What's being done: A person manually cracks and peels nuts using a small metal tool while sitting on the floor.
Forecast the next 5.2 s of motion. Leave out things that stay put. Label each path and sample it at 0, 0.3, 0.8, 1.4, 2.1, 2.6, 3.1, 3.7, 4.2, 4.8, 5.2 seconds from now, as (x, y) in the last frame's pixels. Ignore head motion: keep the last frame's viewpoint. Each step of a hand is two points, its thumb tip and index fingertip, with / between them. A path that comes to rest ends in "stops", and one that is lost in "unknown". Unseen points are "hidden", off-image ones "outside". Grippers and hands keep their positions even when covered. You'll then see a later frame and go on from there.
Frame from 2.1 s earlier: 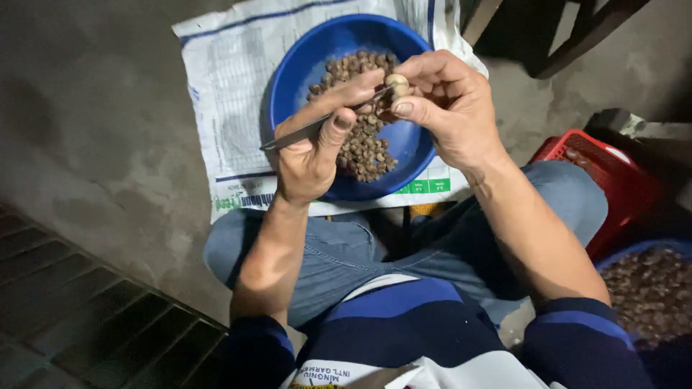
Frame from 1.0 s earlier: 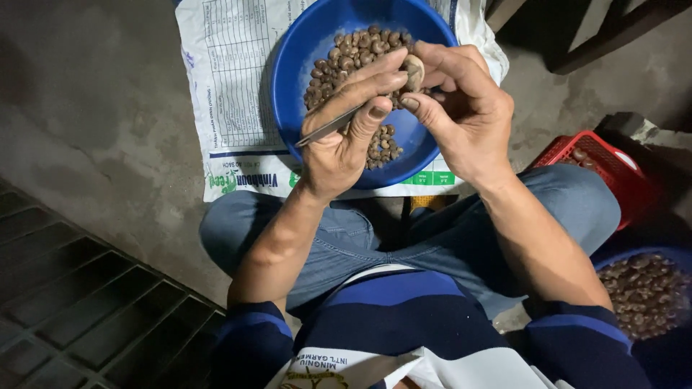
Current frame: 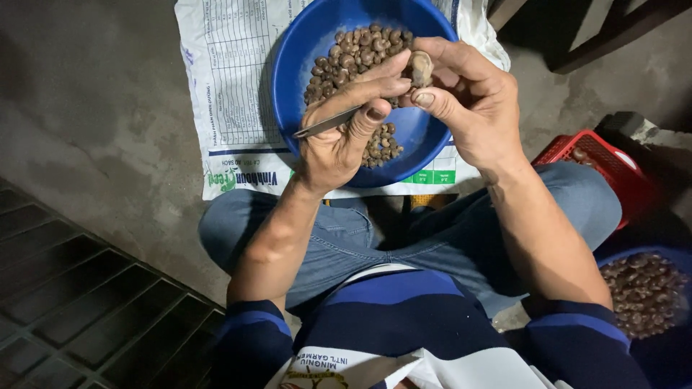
small metal peeling knife: (339, 118) (338, 117) (340, 120) (337, 115) (338, 114) (336, 115) (333, 116) (332, 114) (317, 114) (342, 124) (324, 115)
pale, partly peeled cashew nut: (421, 69) (420, 69) (419, 69) (415, 66) (412, 66) (410, 75) (411, 70) (410, 70) (406, 79) (413, 81) (404, 79)
left hand: (387, 114)/(403, 89) (382, 110)/(399, 86) (389, 114)/(403, 87) (387, 110)/(400, 84) (382, 106)/(396, 83) (386, 112)/(395, 89) (378, 111)/(391, 88) (377, 110)/(391, 88) (356, 110)/(378, 85) (382, 126)/(398, 101) (373, 110)/(381, 78)
right hand: (416, 99)/(421, 47) (415, 100)/(419, 46) (414, 104)/(421, 46) (413, 98)/(415, 46) (420, 90)/(418, 47) (412, 97)/(419, 56) (417, 94)/(422, 51) (416, 92)/(419, 53) (409, 99)/(414, 64) (432, 84)/(407, 65) (427, 82)/(398, 77)

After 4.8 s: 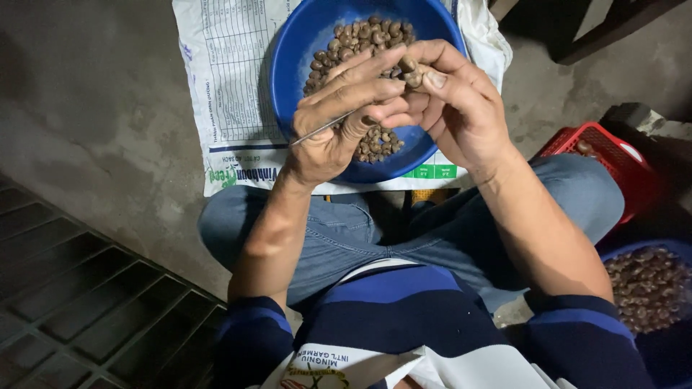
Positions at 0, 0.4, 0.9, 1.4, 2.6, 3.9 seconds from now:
small metal peeling knife: (338, 119) (320, 110) (322, 111) (330, 111) (347, 115) (317, 110)
left hand: (379, 120)/(396, 94) (369, 104)/(377, 71) (369, 108)/(380, 78) (377, 109)/(387, 77) (385, 123)/(403, 97) (358, 103)/(378, 77)
right hand: (431, 76)/(405, 56) (425, 74)/(396, 69) (424, 70)/(401, 67) (430, 64)/(402, 68) (434, 69)/(415, 43) (396, 94)/(421, 66)

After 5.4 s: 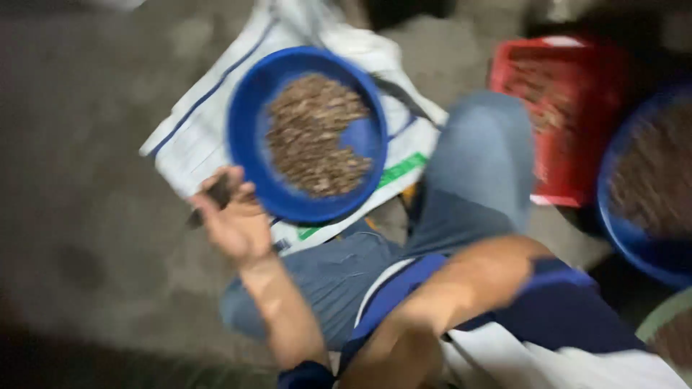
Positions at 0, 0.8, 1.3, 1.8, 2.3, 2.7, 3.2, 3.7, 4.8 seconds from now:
small metal peeling knife: (214, 197) (168, 250) (147, 273) (169, 223) (201, 174) (213, 180) (211, 186) (203, 184) (218, 176)
left hand: (194, 202)/(210, 183) (144, 279)/(153, 248) (147, 267)/(176, 245) (169, 205)/(193, 180) (235, 156)/(236, 130) (237, 166)/(243, 137) (237, 157)/(237, 132) (227, 159)/(232, 134) (245, 155)/(241, 131)
right hand: (385, 359)/(375, 366) (348, 102)/(347, 90) (352, 123)/(338, 107) (253, 131)/(235, 106) (292, 133)/(265, 97) (289, 130)/(266, 102) (284, 124)/(262, 91) (277, 134)/(261, 97) (275, 128)/(253, 95)

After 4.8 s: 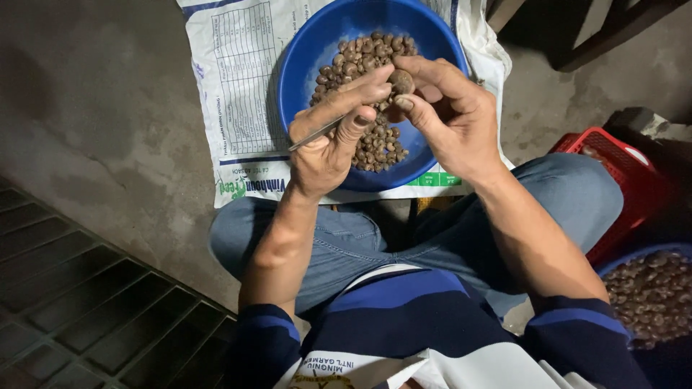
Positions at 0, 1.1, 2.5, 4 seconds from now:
left hand: (372, 120)/(382, 94) (363, 122)/(378, 98) (359, 117)/(371, 92) (357, 123)/(371, 97)
right hand: (400, 106)/(400, 63) (398, 109)/(400, 88) (395, 112)/(406, 80) (397, 108)/(398, 70)

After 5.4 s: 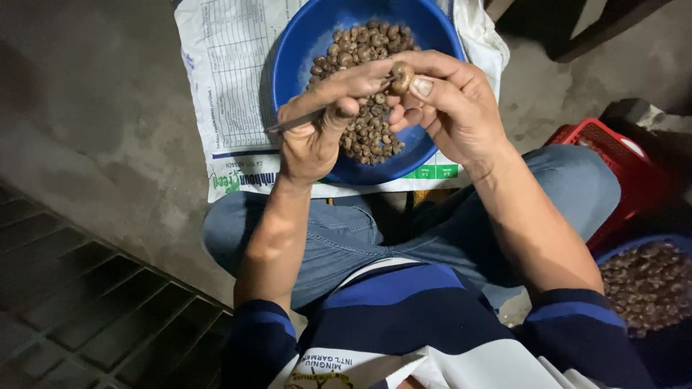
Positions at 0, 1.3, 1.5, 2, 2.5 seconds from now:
small metal peeling knife: (320, 112) (335, 115) (332, 116) (329, 117) (317, 113)
left hand: (358, 114)/(377, 89) (375, 113)/(383, 88) (372, 114)/(383, 86) (370, 111)/(380, 83) (356, 106)/(372, 81)
right hand: (420, 83)/(398, 59) (417, 78)/(412, 52) (404, 89)/(402, 49) (397, 101)/(404, 56) (397, 104)/(402, 61)

